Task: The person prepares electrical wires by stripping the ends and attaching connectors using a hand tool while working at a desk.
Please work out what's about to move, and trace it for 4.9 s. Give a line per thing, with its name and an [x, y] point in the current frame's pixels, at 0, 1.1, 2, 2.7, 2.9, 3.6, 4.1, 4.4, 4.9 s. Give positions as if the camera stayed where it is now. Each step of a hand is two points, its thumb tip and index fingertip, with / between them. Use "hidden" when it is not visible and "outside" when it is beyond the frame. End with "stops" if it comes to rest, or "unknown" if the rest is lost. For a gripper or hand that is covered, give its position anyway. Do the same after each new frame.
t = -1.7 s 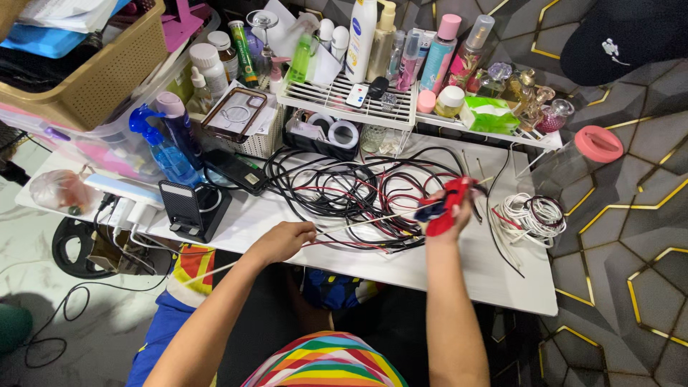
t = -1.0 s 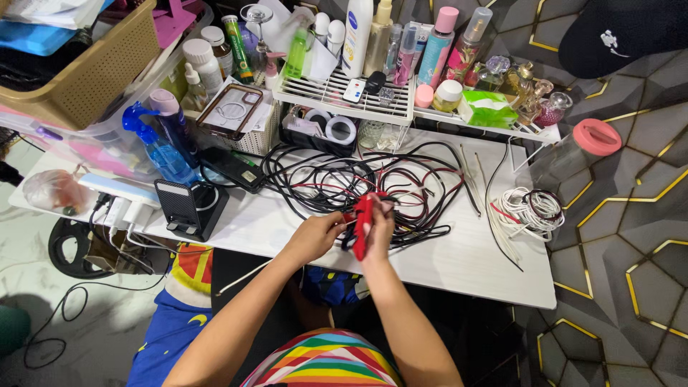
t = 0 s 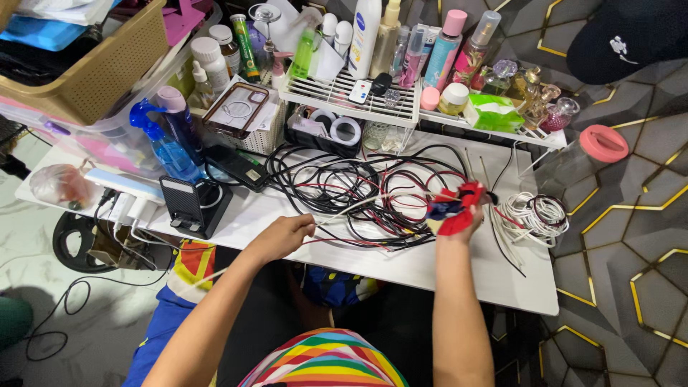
red and navy cloth: [457, 207] [461, 199] [457, 201] [500, 210] [495, 222] [450, 206] [419, 209] [421, 202] [454, 196]
long white wire: [316, 224] [364, 221] [329, 224] [307, 222] [295, 224] [322, 244] [328, 241] [332, 239] [335, 242]
left hand: [312, 228]/[311, 232] [365, 220]/[365, 221] [344, 221]/[339, 226] [326, 218]/[323, 223] [318, 213]/[316, 222] [332, 242]/[331, 246] [344, 238]/[339, 243] [350, 237]/[347, 238] [350, 240]/[348, 240]
right hand: [484, 189]/[465, 190] [477, 182]/[477, 173] [479, 187]/[475, 182] [540, 211]/[514, 199] [537, 225]/[510, 214] [467, 179]/[468, 183] [433, 186]/[440, 188] [435, 177]/[437, 177] [471, 173]/[472, 177]

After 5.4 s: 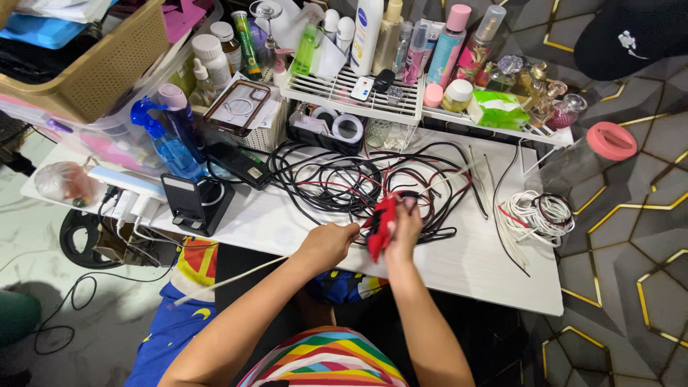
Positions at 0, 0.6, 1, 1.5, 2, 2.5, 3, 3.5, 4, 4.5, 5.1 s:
red and navy cloth: [383, 224] [448, 195] [452, 203] [413, 216] [439, 203] [396, 220] [418, 212] [459, 200] [384, 232] [419, 215] [454, 200]
long white wire: [335, 236] [338, 244] [321, 233] [328, 242] [331, 244] [340, 235] [341, 240] [345, 244] [351, 233] [350, 241] [319, 228]
left hand: [356, 236]/[355, 236] [353, 243]/[349, 243] [330, 235]/[330, 233] [342, 242]/[333, 242] [344, 247]/[336, 244] [353, 231]/[347, 230] [355, 241]/[347, 238] [356, 246]/[346, 242] [360, 237]/[361, 233] [365, 243]/[355, 241] [322, 228]/[315, 242]
right hand: [397, 201]/[400, 201] [463, 178]/[464, 177] [472, 184]/[460, 176] [426, 196]/[425, 193] [450, 183]/[452, 176] [416, 194]/[407, 198] [433, 190]/[433, 190] [476, 180]/[475, 179] [400, 211]/[398, 212] [432, 192]/[431, 194] [478, 181]/[457, 184]

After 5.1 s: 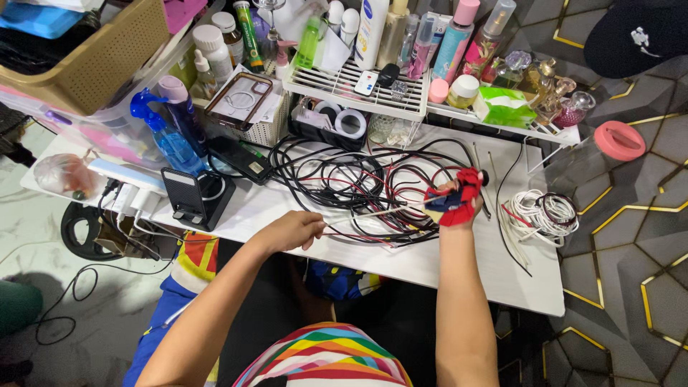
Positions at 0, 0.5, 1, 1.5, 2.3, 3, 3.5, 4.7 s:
red and navy cloth: [457, 198] [402, 214] [413, 209] [457, 206] [391, 213] [459, 194] [397, 214] [458, 204]
long white wire: [320, 224] [340, 220] [338, 231] [327, 229] [340, 227] [334, 236] [355, 225] [332, 229]
left hand: [324, 224]/[316, 238] [356, 218]/[350, 220] [355, 232]/[346, 230] [337, 226]/[329, 236] [359, 221]/[352, 226] [343, 233]/[335, 242] [369, 224]/[360, 223] [344, 229]/[339, 233]
right hand: [482, 179]/[461, 181] [417, 187]/[413, 188] [429, 183]/[426, 188] [482, 180]/[462, 188] [409, 191]/[404, 191] [480, 172]/[479, 173] [415, 191]/[407, 188] [486, 188]/[465, 187]

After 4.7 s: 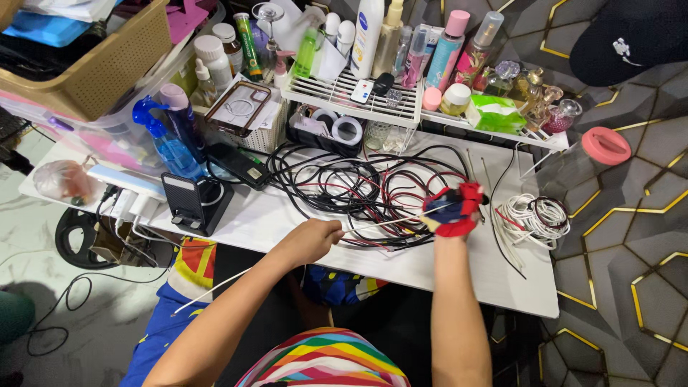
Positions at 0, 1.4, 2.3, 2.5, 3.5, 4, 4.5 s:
red and navy cloth: [454, 209] [444, 213] [517, 214] [479, 212] [406, 209] [360, 215] [412, 203]
long white wire: [331, 233] [335, 234] [488, 215] [458, 210] [328, 167] [298, 197] [323, 204]
left hand: [343, 232]/[338, 237] [343, 233]/[336, 239] [328, 259]/[327, 260] [322, 264]/[321, 267] [307, 165]/[315, 151] [281, 200]/[280, 199] [260, 219]/[264, 223]
right hand: [481, 192]/[460, 192] [471, 189]/[452, 191] [558, 184]/[544, 195] [525, 179]/[509, 191] [375, 186]/[368, 183] [338, 198]/[332, 196] [401, 197]/[392, 191]

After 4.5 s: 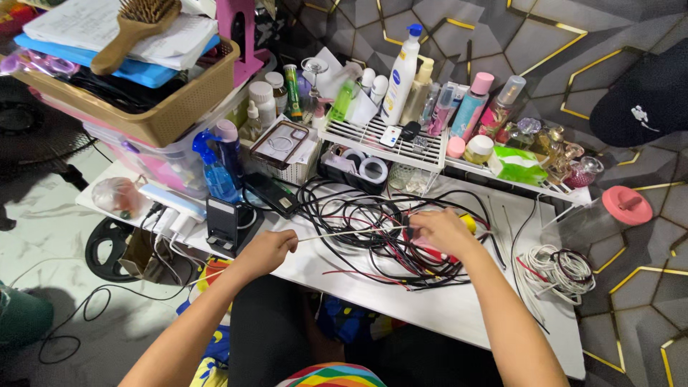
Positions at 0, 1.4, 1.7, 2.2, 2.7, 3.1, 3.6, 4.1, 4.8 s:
red and navy cloth: [432, 241] [370, 248] [402, 244] [454, 214] [478, 191] [423, 209] [353, 245] [425, 242] [447, 233]
long white wire: [349, 233] [339, 239] [367, 242] [379, 223] [385, 210] [382, 230] [332, 241] [385, 236] [385, 229]
left hand: [291, 241]/[293, 246] [284, 235]/[288, 238] [277, 239]/[276, 246] [273, 246]/[271, 256] [270, 236]/[265, 250] [301, 244]/[299, 252] [293, 245]/[295, 245] [257, 242]/[257, 247] [301, 251]/[306, 244]
right hand: [422, 235]/[414, 228] [364, 241]/[372, 239] [394, 235]/[403, 234] [453, 205]/[461, 196] [492, 188]/[499, 175] [434, 196]/[435, 186] [346, 253]/[351, 241] [424, 237]/[425, 235] [451, 228]/[449, 228]

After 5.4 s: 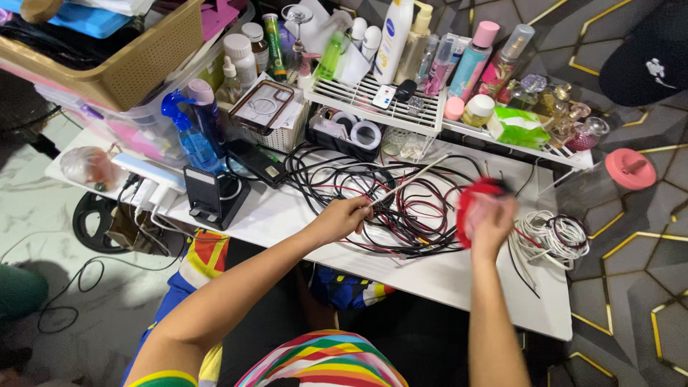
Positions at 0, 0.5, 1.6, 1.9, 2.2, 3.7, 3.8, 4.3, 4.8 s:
red and navy cloth: [477, 210] [394, 214] [412, 217] [406, 215] [436, 209] [441, 205] [451, 203] [415, 218] [378, 220]
long white wire: [339, 221] [347, 233] [338, 236] [335, 236] [334, 240] [332, 246] [329, 246] [332, 236] [332, 234]
left hand: [368, 210]/[371, 217] [378, 227]/[376, 225] [368, 233]/[365, 233] [358, 234]/[353, 235] [346, 239]/[340, 241] [350, 244]/[342, 245] [347, 244]/[341, 244] [359, 235]/[356, 238] [354, 232]/[354, 228]
right hand: [478, 199]/[481, 188] [404, 201]/[405, 189] [423, 202]/[418, 200] [418, 206]/[416, 198] [449, 199]/[449, 189] [453, 188]/[448, 185] [459, 197]/[459, 186] [431, 206]/[421, 196] [391, 207]/[388, 197]

